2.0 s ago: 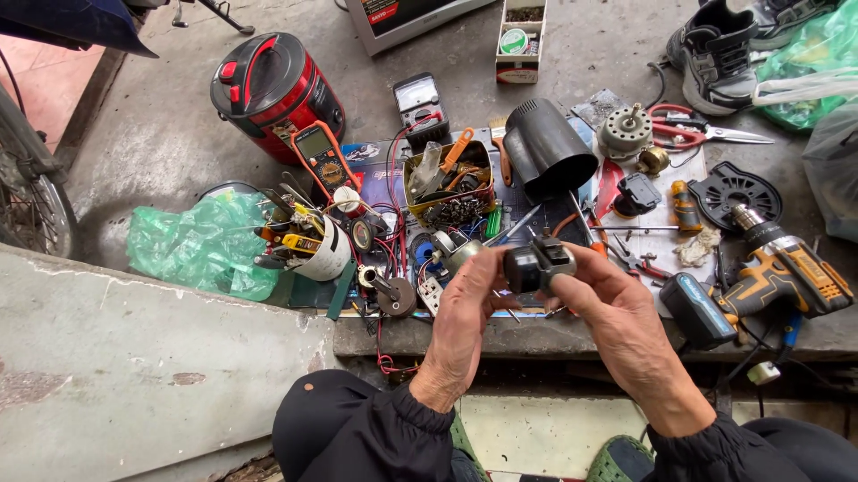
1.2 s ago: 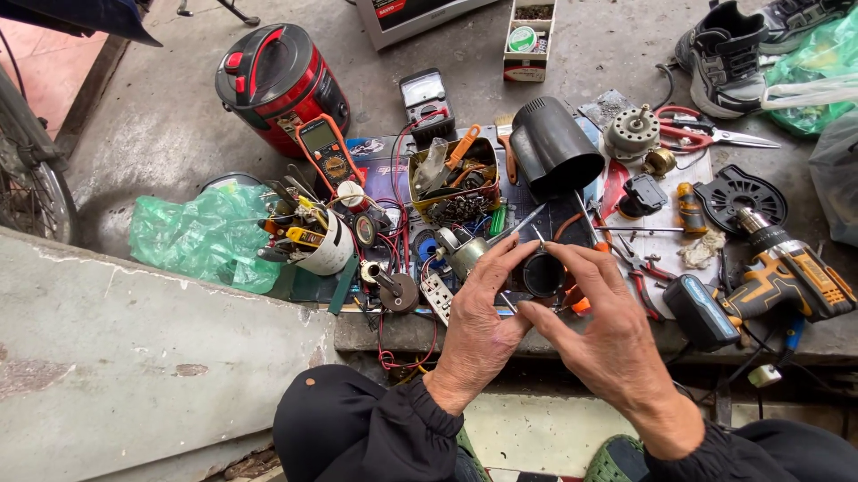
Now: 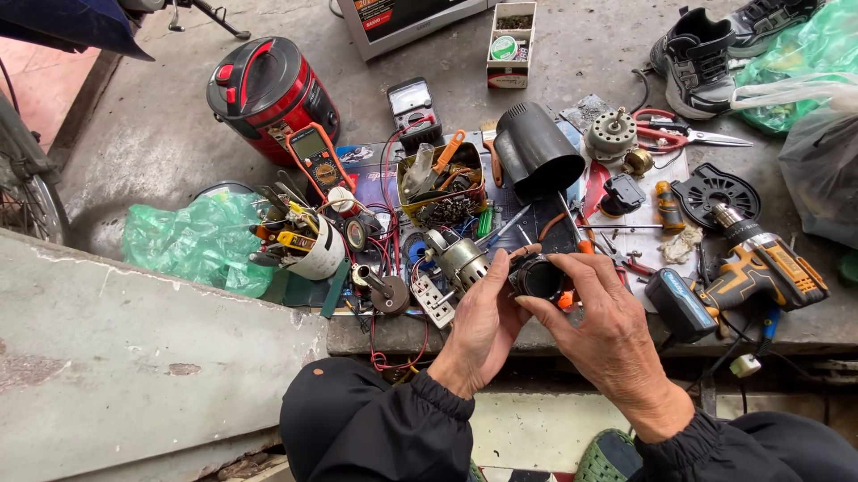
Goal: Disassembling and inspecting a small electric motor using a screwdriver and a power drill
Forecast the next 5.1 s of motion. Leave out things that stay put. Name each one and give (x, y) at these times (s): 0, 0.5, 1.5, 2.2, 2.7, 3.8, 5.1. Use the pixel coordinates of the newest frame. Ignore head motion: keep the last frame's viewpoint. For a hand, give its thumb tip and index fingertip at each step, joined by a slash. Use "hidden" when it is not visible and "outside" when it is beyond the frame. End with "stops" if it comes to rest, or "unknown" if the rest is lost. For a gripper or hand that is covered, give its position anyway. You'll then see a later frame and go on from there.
small black and metal round-capped part: (538, 278) (536, 279) (531, 286) (530, 275) (522, 282) (518, 267) outside
left hand: (498, 252)/(541, 249) (498, 254)/(542, 245) (493, 255)/(538, 243) (487, 252)/(529, 233) (488, 250)/(534, 243) (494, 257)/(529, 254) (473, 332)/(482, 334)
right hand: (527, 305)/(548, 255) (521, 297)/(562, 262) (512, 304)/(542, 258) (512, 298)/(542, 249) (512, 309)/(528, 256) (516, 303)/(537, 234) outside

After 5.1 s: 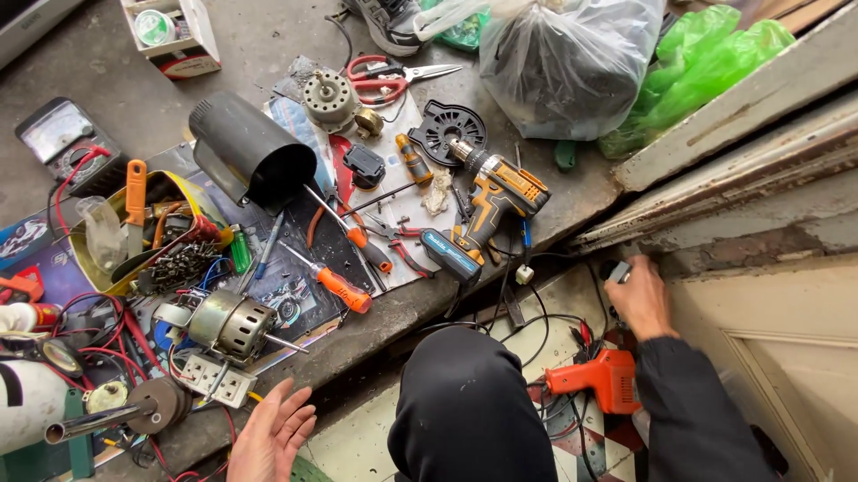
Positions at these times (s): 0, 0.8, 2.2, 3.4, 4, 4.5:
small black and metal round-capped part: (621, 274) (579, 278) hidden hidden hidden hidden
metal electric motor with long shaft: (228, 325) (228, 325) (228, 325) (244, 333) (233, 343) (238, 339)
left hand: (272, 395)/(292, 383) (314, 378)/(326, 351) (245, 383)/(235, 377) (195, 402)/(225, 378) (200, 402)/(228, 381) (230, 342)/(221, 356)
right hand: (612, 284)/(628, 268) (573, 311)/(611, 266) (507, 320)/(503, 307) (302, 372)/(303, 364) (300, 359)/(302, 384) (301, 377)/(309, 376)

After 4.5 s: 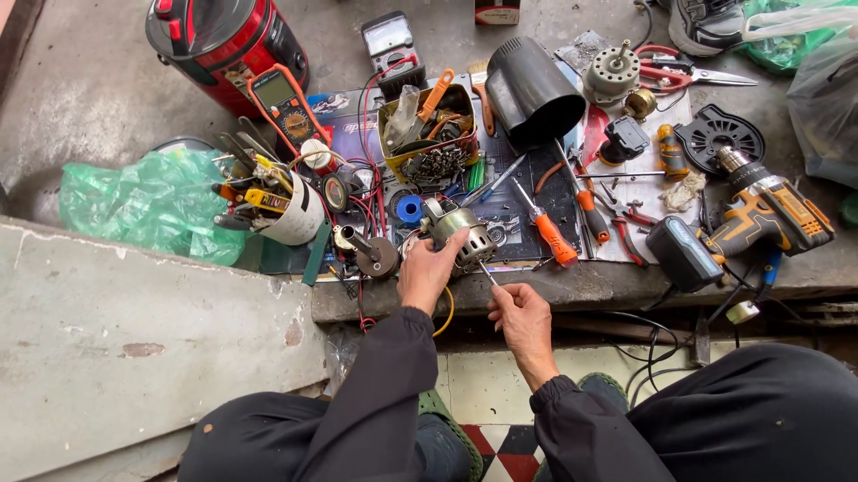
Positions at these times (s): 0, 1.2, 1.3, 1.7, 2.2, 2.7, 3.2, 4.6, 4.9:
right hand: (494, 290)/(496, 294) (494, 283)/(497, 299) (505, 278)/(495, 300) (509, 278)/(492, 304) (500, 279)/(493, 303) (503, 280)/(491, 304) (510, 276)/(492, 301) (494, 282)/(491, 299) (503, 278)/(492, 296)

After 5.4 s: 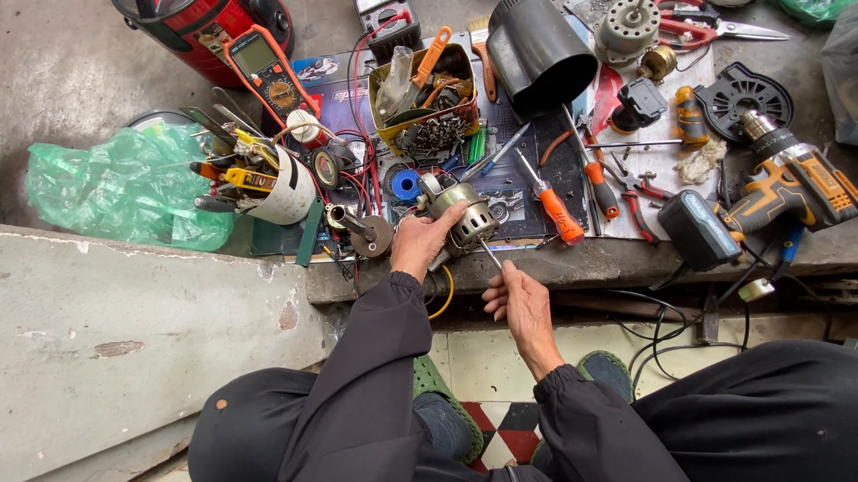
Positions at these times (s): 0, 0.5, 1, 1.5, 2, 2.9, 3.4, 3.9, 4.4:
left hand: (470, 208)/(444, 227) (472, 208)/(439, 226) (468, 208)/(444, 228) (470, 208)/(446, 230) (468, 206)/(446, 228) (466, 207)/(446, 232) (466, 208)/(445, 231) (468, 195)/(437, 215) (486, 179)/(437, 208)
right hand: (506, 265)/(492, 286) (502, 267)/(489, 283) (501, 268)/(490, 284) (508, 265)/(497, 282) (492, 269)/(498, 279) (499, 268)/(488, 290) (499, 267)/(494, 274) (601, 245)/(544, 277) (751, 98)/(828, 21)

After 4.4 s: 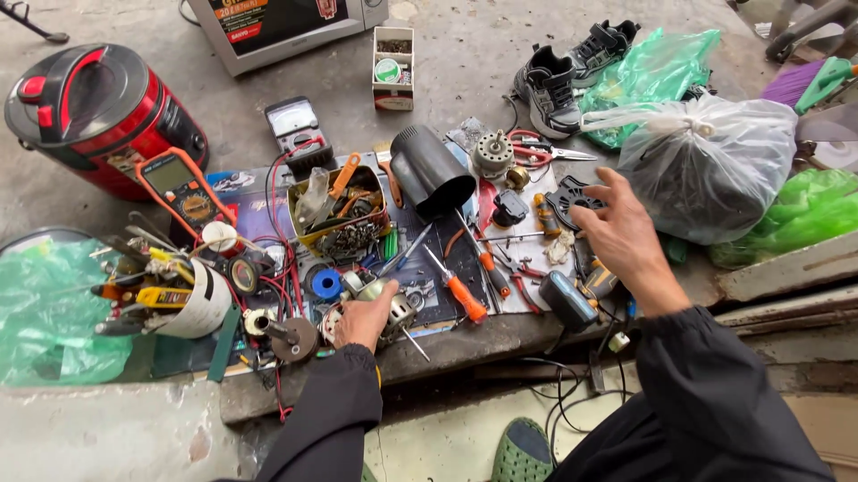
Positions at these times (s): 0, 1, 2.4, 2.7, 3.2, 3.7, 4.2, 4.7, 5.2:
metal electric motor with long shaft: (383, 303) (386, 315) (380, 322) (378, 322) (381, 338) (360, 385) (371, 382) (373, 367) (384, 331)
yellow and black cordless drill: (590, 288) (590, 288) (590, 288) (590, 288) (590, 288) (590, 288) (590, 288) (600, 272) (598, 272)
left hand: (395, 278)/(350, 306) (387, 293)/(385, 312) (337, 314)/(384, 304) (335, 312)/(379, 304) (337, 330)/(380, 316) (311, 372)/(356, 348) (314, 356)/(358, 359) (331, 350)/(359, 340) (390, 313)/(383, 319)
right hand: (571, 213)/(600, 167) (626, 179)/(630, 171) (559, 211)/(558, 193) (548, 204)/(556, 188) (480, 333)/(477, 298) (486, 367)/(488, 347) (495, 343)/(495, 332) (615, 276)/(616, 278) (590, 274)/(620, 290)

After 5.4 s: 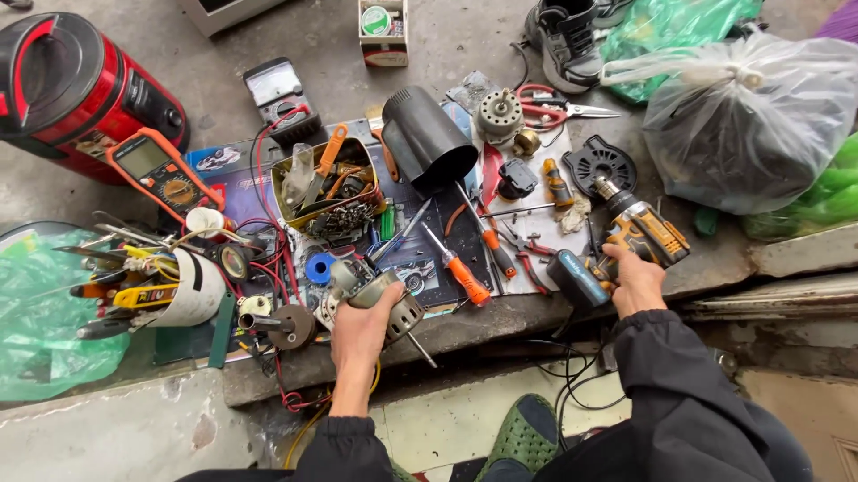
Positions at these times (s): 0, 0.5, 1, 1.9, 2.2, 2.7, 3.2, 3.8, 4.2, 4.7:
metal electric motor with long shaft: (379, 301) (373, 289) (372, 282) (389, 293) stops
yellow and black cordless drill: (630, 244) (846, 203) (801, 225) (733, 227) (734, 226) (769, 229) (762, 232) (739, 232) (731, 234) (739, 234)
orange-handled screwdriver: (461, 273) (461, 273) (461, 273) (474, 266) (491, 248) (421, 167) (467, 219) (447, 190) stops
black plastic cylindrical housing: (428, 139) (428, 139) (428, 139) (428, 139) (428, 139) (428, 139) (428, 139) (416, 121) (359, 103) (374, 99)
left hand: (407, 282)/(367, 297) (396, 279)/(354, 294) (385, 272)/(342, 284) (484, 285)/(481, 282) (491, 257)/(487, 256) (401, 170)/(400, 169) (461, 219)/(459, 219) (400, 128)/(406, 128) (347, 110)/(355, 112) (377, 163)/(375, 153)
right hand: (605, 239)/(637, 255) (818, 215)/(817, 201) (798, 211)/(776, 193) (722, 209)/(704, 189) (738, 207)/(717, 185) (791, 205)/(763, 187) (790, 212)/(758, 197) (760, 219)/(735, 206) (756, 219)/(726, 211) (764, 214)/(733, 207)

